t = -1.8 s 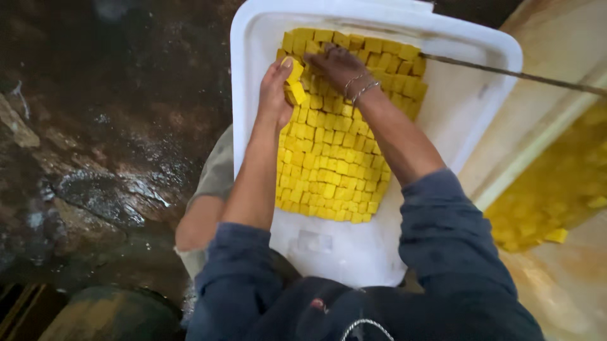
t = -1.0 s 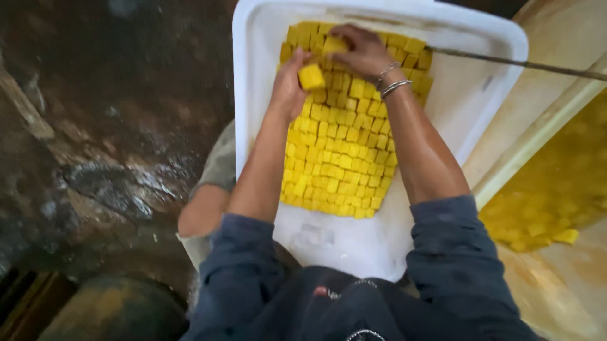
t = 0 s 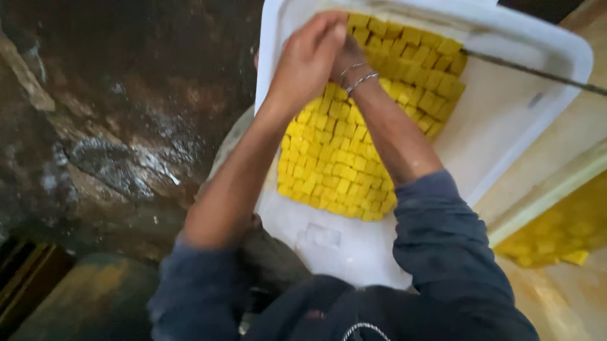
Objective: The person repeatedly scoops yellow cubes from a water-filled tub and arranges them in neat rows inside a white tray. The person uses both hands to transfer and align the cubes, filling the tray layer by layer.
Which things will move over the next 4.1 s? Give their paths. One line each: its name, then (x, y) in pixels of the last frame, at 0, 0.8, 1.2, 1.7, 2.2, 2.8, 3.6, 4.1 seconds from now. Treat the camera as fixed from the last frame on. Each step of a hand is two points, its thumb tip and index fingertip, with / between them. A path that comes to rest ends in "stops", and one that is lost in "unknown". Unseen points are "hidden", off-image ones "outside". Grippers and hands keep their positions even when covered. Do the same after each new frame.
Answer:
small bunch of yellow cubes: hidden hidden hidden hidden (539, 203) (318, 34) (317, 59) hidden
left hand: (334, 34)/(339, 23) (284, 61)/(280, 62) (299, 64)/(288, 57) (303, 58)/(283, 56) (235, 73)/(214, 80) (274, 68)/(267, 77) (279, 71)/(266, 79) (270, 54)/(258, 56)
right hand: (315, 47)/(314, 38) (449, 146)/(446, 137) (525, 184)/(527, 176) (501, 173)/(505, 172) (535, 207)/(548, 186) (309, 46)/(315, 31) (312, 69)/(315, 53) (332, 126)/(328, 123)

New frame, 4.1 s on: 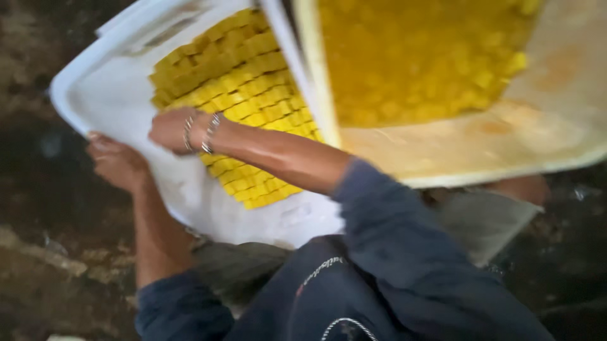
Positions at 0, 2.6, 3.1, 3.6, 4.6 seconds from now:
left hand: (99, 137)/(104, 143) outside outside outside (372, 139)/(387, 123)

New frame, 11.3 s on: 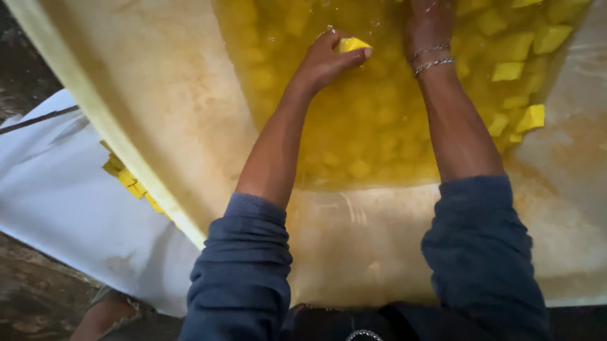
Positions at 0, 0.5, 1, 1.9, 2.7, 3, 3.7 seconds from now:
handful of yellow cubes: (353, 45) (326, 13) (268, 176) (106, 267) (90, 261) (98, 252) (106, 256)
large handful of yellow cubes: hidden (400, 9) (307, 215) (104, 210) (151, 152) (134, 170) (134, 170)
left hand: (366, 52)/(351, 45) (314, 3)/(320, 2) (222, 178)/(257, 148) (88, 275)/(106, 257) (68, 266)/(86, 244) (77, 261)/(94, 239) (88, 260)/(111, 243)
right hand: (414, 6)/(415, 4) (403, 7)/outside (297, 219)/(334, 184) (138, 206)/(101, 180) (175, 159)/(162, 147) (151, 175)/(137, 161) (115, 267)/(100, 257)

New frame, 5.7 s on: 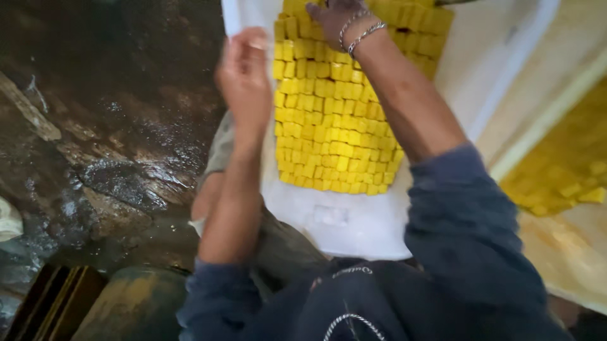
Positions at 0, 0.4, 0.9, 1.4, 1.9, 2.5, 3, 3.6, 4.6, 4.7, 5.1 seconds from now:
row of yellow cubes: hidden hidden hidden hidden (474, 104) (513, 111) (569, 122) (430, 200) (260, 14) (248, 1) (254, 10)
left hand: (259, 38)/(265, 33) (408, 116)/(408, 107) (546, 118)/(559, 101) (546, 115)/(545, 112) (542, 112)/(538, 113) (547, 107)/(540, 110) (589, 135)/(596, 108) (393, 179)/(414, 172) (214, 38)/(179, 36) (215, 40)/(180, 40) (226, 43)/(188, 44)
right hand: (331, 27)/(314, 8) (530, 140)/(514, 126) (443, 141)/(444, 131) (417, 122)/(427, 106) (467, 106)/(475, 103) (498, 82)/(512, 86) (550, 133)/(581, 123) (414, 216)/(451, 220) (271, 10)/outside (258, 15)/(244, 5) (251, 26)/(246, 10)

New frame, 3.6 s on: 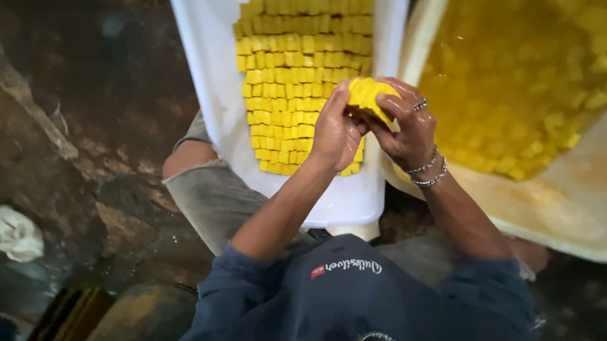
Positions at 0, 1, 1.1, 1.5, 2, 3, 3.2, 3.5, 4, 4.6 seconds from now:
row of yellow cubes: (372, 99) outside outside outside hidden hidden hidden hidden hidden hidden
left hand: (340, 87)/(360, 82) outside outside outside/(175, 3) outside/(177, 5) (204, 1)/(177, 4) (206, 1)/(177, 4) (212, 15)/(180, 17) (194, 33)/(159, 20) (206, 28)/(175, 19)
right hand: (360, 117)/(380, 97) outside outside (238, 8)/outside (232, 6)/(246, 3) (252, 6)/outside (271, 5)/outside (309, 11)/(315, 12) (470, 54)/(470, 47) (436, 91)/(442, 91)

